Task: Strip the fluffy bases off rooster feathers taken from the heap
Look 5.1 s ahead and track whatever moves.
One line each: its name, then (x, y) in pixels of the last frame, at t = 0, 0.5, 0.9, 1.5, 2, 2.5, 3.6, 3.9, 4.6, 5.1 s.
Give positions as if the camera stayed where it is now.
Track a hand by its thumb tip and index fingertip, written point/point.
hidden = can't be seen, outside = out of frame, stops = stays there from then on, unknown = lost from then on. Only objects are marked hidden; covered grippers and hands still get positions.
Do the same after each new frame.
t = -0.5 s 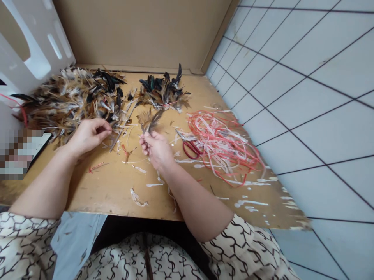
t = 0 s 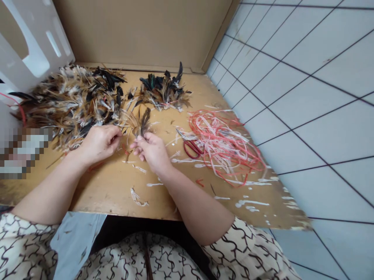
small bunch of rooster feathers: (141, 126) (132, 129) (151, 119) (146, 121) (134, 127) hidden (144, 123) (139, 126) (140, 125) (146, 122)
tan feather with white fluff: hidden hidden hidden hidden hidden hidden (113, 118) (129, 132) (131, 130) hidden
left hand: (117, 139)/(120, 142) (119, 136)/(122, 139) (131, 145)/(129, 147) (131, 142)/(132, 145) (131, 140)/(133, 144) (114, 129)/(116, 131) (118, 129)/(112, 127) (137, 138)/(128, 139) (131, 131)/(126, 133) (95, 138)/(93, 139)
right hand: (136, 136)/(135, 140) (133, 140)/(138, 148) (148, 128)/(148, 134) (142, 132)/(143, 138) (137, 139)/(138, 145) unknown

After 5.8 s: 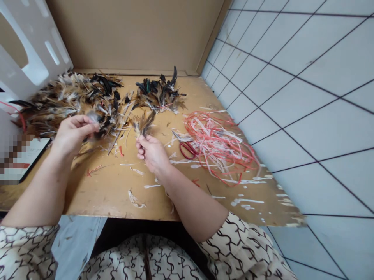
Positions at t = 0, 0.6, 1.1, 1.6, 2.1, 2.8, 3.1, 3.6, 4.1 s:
small bunch of rooster feathers: (143, 125) (147, 119) (141, 122) (129, 125) (138, 132) (125, 125) (126, 125) (127, 126) (131, 125)
feather with grey fluff: (93, 119) (138, 122) hidden hidden hidden hidden hidden hidden hidden
left hand: (100, 127)/(95, 125) (152, 130)/(140, 132) (149, 136)/(143, 138) (142, 135)/(133, 138) (152, 139)/(147, 137) (146, 130)/(135, 133) (145, 132)/(135, 130) (143, 131)/(135, 136) (145, 130)/(139, 137)
right hand: (136, 135)/(138, 140) (139, 129)/(143, 136) (137, 131)/(141, 138) (133, 134)/(135, 142) (154, 122)/(144, 127) (140, 135)/(136, 135) (138, 137)/(138, 144) (137, 135)/(135, 146) (140, 135)/(140, 143)

